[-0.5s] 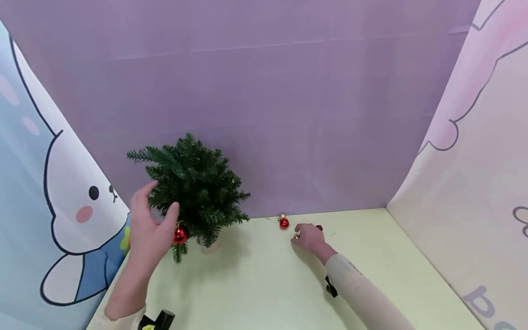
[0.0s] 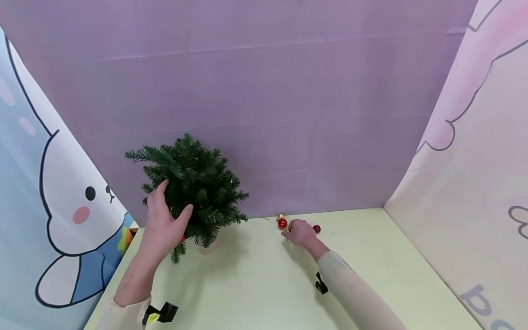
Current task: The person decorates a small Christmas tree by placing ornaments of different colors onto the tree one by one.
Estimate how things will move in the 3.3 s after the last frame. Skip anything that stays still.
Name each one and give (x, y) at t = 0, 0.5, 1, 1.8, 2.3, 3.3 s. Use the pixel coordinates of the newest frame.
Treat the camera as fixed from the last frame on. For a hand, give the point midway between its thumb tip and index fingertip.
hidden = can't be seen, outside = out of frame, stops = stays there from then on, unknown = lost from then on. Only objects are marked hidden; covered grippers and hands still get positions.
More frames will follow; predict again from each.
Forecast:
small potted Christmas tree: (192, 194) (196, 193) (196, 193) (201, 190) stops
small gold ball ornament: (289, 230) (288, 223) (285, 214) (278, 189) (271, 178) (251, 172)
right hand: (284, 235) (282, 226) (279, 219) (264, 201) (253, 191) (232, 181)

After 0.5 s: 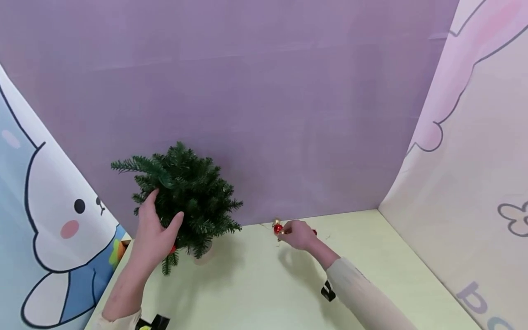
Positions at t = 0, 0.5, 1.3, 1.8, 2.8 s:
small gold ball ornament: (282, 233) (276, 225) (267, 200) (258, 189) (237, 182)
right hand: (278, 235) (273, 229) (257, 210) (245, 200) (223, 191)

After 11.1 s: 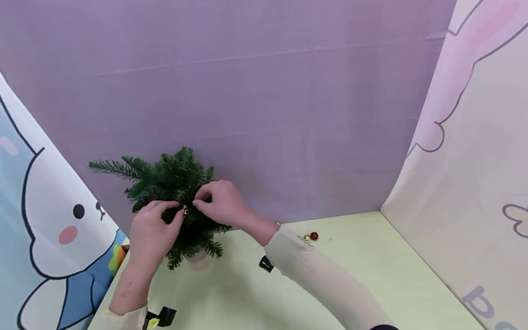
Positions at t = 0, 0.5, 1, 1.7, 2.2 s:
left hand: (179, 209) (173, 210) (170, 205) (169, 208) (167, 211)
right hand: (192, 203) (243, 207) (270, 213) (306, 228) (310, 232)

